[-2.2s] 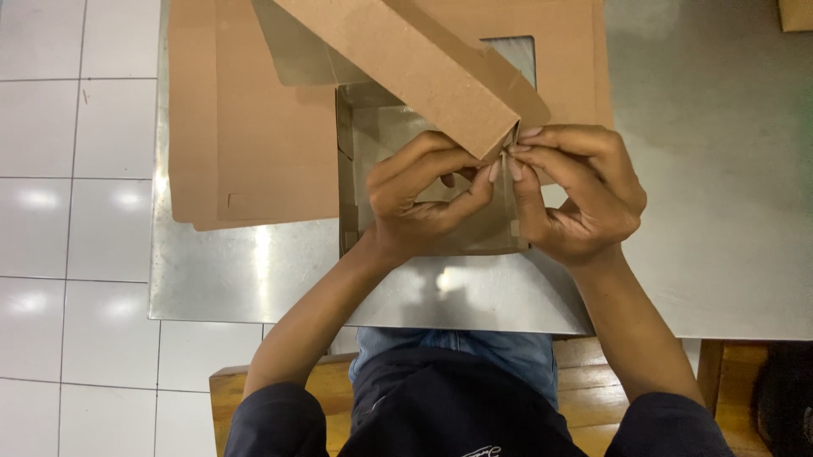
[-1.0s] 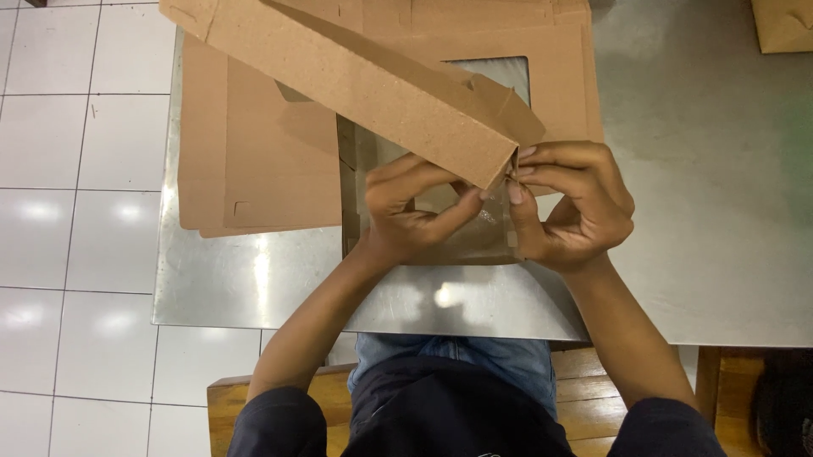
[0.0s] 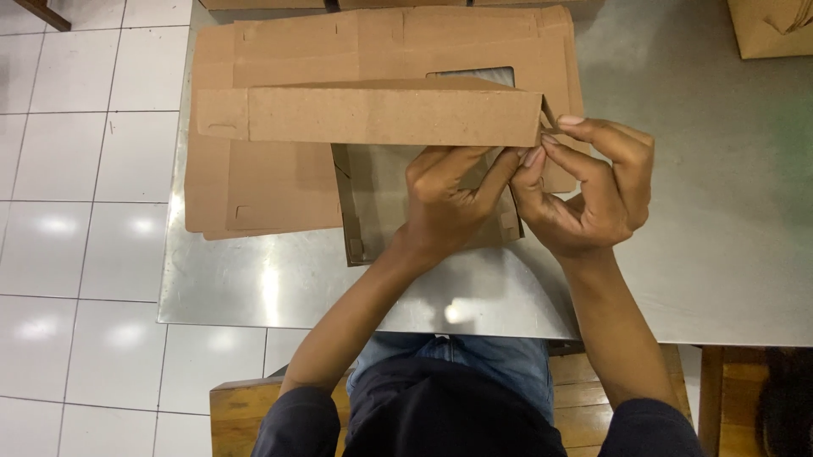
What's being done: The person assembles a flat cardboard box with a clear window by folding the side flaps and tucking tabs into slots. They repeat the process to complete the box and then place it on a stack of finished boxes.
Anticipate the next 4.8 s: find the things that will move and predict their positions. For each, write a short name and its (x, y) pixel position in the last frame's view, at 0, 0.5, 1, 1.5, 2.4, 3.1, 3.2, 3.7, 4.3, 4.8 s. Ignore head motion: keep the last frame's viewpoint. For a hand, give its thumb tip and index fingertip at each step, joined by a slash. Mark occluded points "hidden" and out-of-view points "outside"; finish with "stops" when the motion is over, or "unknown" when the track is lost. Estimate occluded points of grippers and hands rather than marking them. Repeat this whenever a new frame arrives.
brown cardboard box with clear window: (413, 133) (416, 156) (398, 156) (381, 154) (375, 153) (387, 154) (386, 152) (458, 119) (451, 111) (511, 106)
left hand: (516, 146)/(509, 151) (505, 156)/(519, 137) (470, 162)/(504, 133) (503, 176)/(488, 144) (503, 163)/(473, 152) (526, 182)/(517, 138) (525, 179)/(516, 143) (363, 123)/(361, 117) (349, 99)/(339, 105) (460, 151)/(460, 149)
right hand: (544, 144)/(545, 145) (555, 139)/(563, 139) (515, 127)/(531, 115) (511, 134)/(508, 130) (506, 138)/(498, 147) (525, 116)/(525, 117) (527, 115)/(528, 119) (692, 73)/(680, 47) (634, 116)/(684, 98) (537, 145)/(533, 131)

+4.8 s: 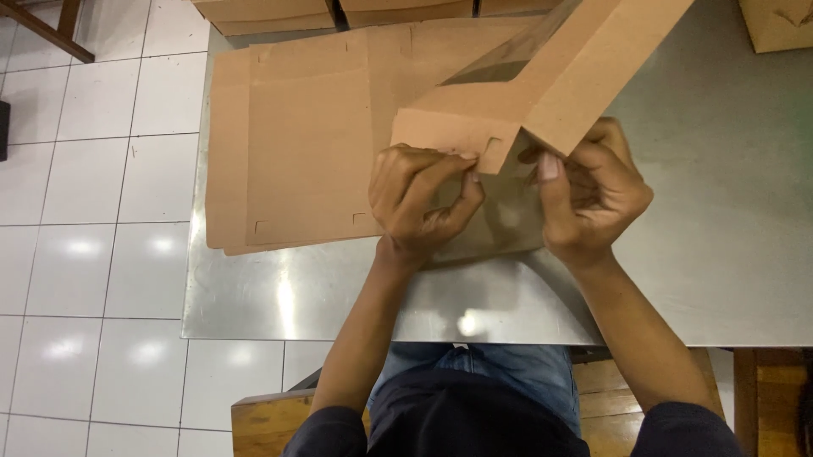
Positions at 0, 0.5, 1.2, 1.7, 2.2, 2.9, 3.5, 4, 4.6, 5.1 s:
brown cardboard box with clear window: (521, 114) (527, 136) (530, 139) (532, 132) (535, 134) (537, 127) (549, 137) (548, 143) (525, 146) (516, 159)
left hand: (472, 161)/(472, 159) (489, 188)/(486, 177) (509, 187)/(499, 181) (496, 177)/(487, 176) (498, 177)/(492, 174) (507, 185)/(503, 174) (501, 172)/(492, 167) (485, 173)/(474, 194) (405, 141)/(396, 149) (372, 132)/(355, 137)
right hand: (549, 151)/(544, 138) (548, 155)/(547, 150) (518, 171)/(529, 168) (514, 177)/(527, 175) (516, 173)/(526, 177) (538, 163)/(533, 153) (516, 174)/(518, 174) (511, 173)/(512, 176) (491, 201)/(493, 198) (652, 126)/(666, 84)

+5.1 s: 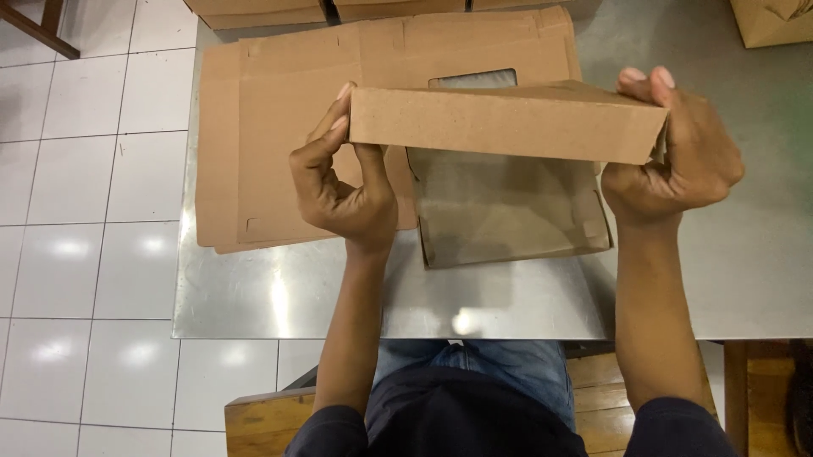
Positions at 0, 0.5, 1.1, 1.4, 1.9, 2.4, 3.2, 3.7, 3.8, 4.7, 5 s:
brown cardboard box with clear window: (508, 152) (502, 153) (491, 142) (508, 138) (485, 163) (487, 166) (517, 148) (527, 135) (527, 135) (543, 124) (548, 116)
left hand: (363, 125)/(346, 131) (381, 124)/(371, 133) (391, 111)/(357, 153) (400, 113)/(377, 152) (396, 151)/(410, 90) (415, 138)/(400, 123) (414, 236)/(420, 189) (411, 178)/(410, 134) (409, 173)/(411, 132) (452, 212)/(398, 98) (533, 255)/(453, 142)
right hand: (643, 118)/(657, 76) (683, 110)/(681, 53) (598, 121)/(593, 97) (612, 100)/(632, 90) (612, 158)/(590, 105) (506, 217)/(501, 136) (495, 229)/(483, 158) (482, 208)/(487, 140) (483, 206)/(488, 139) (496, 166)/(513, 108) (503, 151)/(526, 94)

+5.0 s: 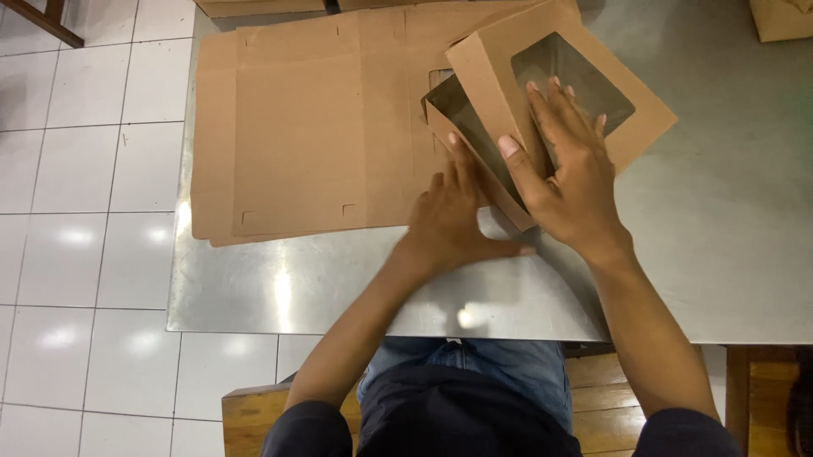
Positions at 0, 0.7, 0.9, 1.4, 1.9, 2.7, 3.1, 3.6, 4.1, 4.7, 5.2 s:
brown cardboard box with clear window: (553, 108) (556, 105) (556, 100) (552, 105) (522, 108) (518, 110) (507, 116) (534, 89) (548, 34) outside outside
left hand: (533, 252)/(454, 134) (458, 156)/(411, 94) (453, 133)/(433, 88) (417, 126)/(428, 112) (456, 124)/(449, 77) (466, 123)/(453, 80) (452, 120)/(414, 83) (486, 134)/(456, 75) (501, 126)/(447, 38) outside outside
right hand: (504, 144)/(530, 84) (491, 149)/(517, 91) (488, 151)/(518, 93) (483, 171)/(501, 115) (478, 165)/(490, 104) (478, 166)/(494, 115) (564, 120)/(589, 72) (567, 162)/(662, 74) (636, 100)/(737, 20) outside outside

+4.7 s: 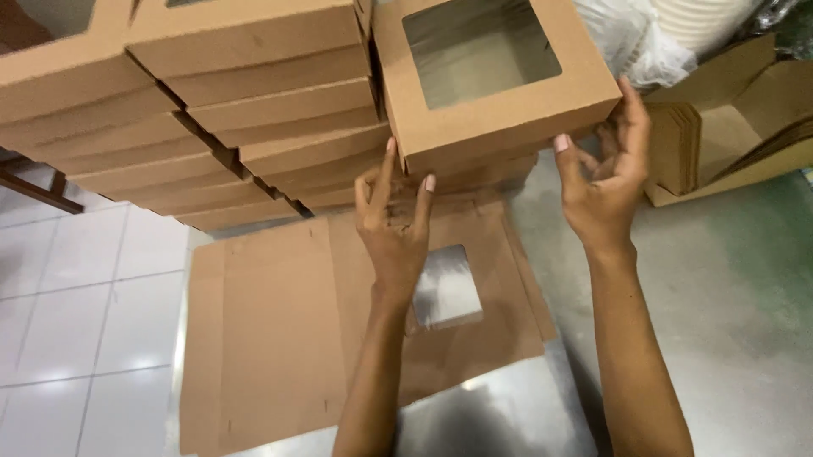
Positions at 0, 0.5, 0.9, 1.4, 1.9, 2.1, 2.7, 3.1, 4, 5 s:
brown cardboard box with clear window: (489, 70) (485, 44) (485, 44) (485, 44) (485, 44) hidden hidden hidden hidden hidden
left hand: (426, 180)/(387, 145) (434, 167)/(430, 182) (456, 174)/(442, 139) (452, 207)/(441, 169) (390, 280)/(376, 244) (368, 327)/(346, 291) (375, 320)/(354, 284) (371, 320)/(351, 286) (306, 296)/(251, 272) (278, 306)/(229, 293)
right hand: (559, 137)/(627, 81) (546, 142)/(547, 158) (480, 126)/(477, 107) (461, 188)/(453, 163) (472, 300)/(479, 261) (493, 296)/(514, 258) (495, 291)/(512, 253) (490, 284)/(496, 262) (507, 299)/(510, 262) (504, 293)/(508, 269)

